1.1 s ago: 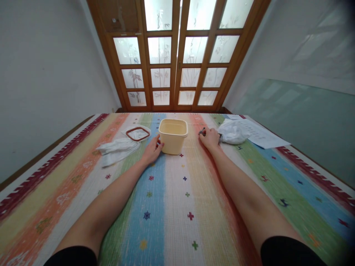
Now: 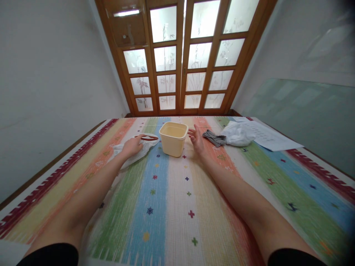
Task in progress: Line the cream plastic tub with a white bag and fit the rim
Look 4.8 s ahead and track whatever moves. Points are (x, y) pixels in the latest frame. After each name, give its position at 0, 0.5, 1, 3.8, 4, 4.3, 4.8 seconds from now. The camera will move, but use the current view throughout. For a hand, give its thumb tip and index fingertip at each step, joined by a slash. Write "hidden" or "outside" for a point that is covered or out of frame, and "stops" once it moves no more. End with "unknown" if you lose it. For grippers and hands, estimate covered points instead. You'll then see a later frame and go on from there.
brown plastic rim: (148, 137) (153, 145) (150, 144) (142, 143) stops
white plastic bag: (132, 152) (137, 151) (137, 153) (149, 139) (153, 140) (155, 140) (152, 142)
left hand: (141, 144)/(144, 135) (140, 143)/(147, 142) (138, 148)/(145, 143) (128, 135)/(131, 135) unknown
right hand: (192, 136)/(194, 124) (206, 127)/(203, 126) (152, 155)/(152, 153) (168, 151)/(166, 148) (165, 148)/(165, 150) (164, 144)/(167, 149) (158, 160)/(162, 161)

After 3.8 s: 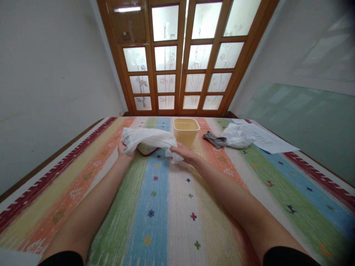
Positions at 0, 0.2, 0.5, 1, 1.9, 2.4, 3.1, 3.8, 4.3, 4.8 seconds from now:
cream plastic tub: (186, 132) (186, 132) (186, 132) (186, 132) (186, 132) (186, 132) (186, 132) (186, 132) (186, 132) (182, 141)
white plastic bag: (151, 139) (155, 140) (157, 140) (155, 143) (147, 128) (146, 129) (164, 114) (173, 115) (182, 117) (182, 126)
right hand: (169, 151)/(167, 148) (166, 149)/(167, 151) (166, 145)/(168, 150) (160, 161)/(163, 162) (192, 122)/(189, 121) (180, 132)/(177, 121) (180, 123)/(178, 120) (177, 131)/(178, 129) (188, 126)/(186, 124) (179, 135)/(184, 139)

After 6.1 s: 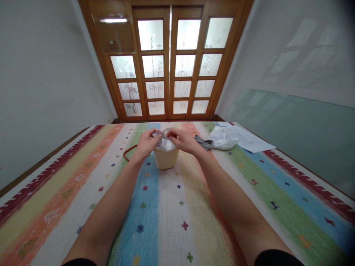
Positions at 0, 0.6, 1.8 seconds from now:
white plastic bag: (165, 141) (165, 138) (172, 147)
left hand: (162, 135)/(162, 134) (152, 130)/(154, 124) (169, 145)/(169, 146)
right hand: (171, 138)/(167, 138) (173, 128)/(178, 139) (181, 130)/(178, 127)

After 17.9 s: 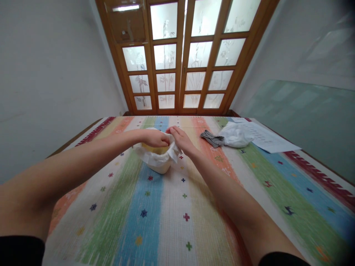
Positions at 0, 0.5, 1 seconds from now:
left hand: (166, 148)/(168, 151) (167, 155)/(170, 154) (167, 153)/(168, 153)

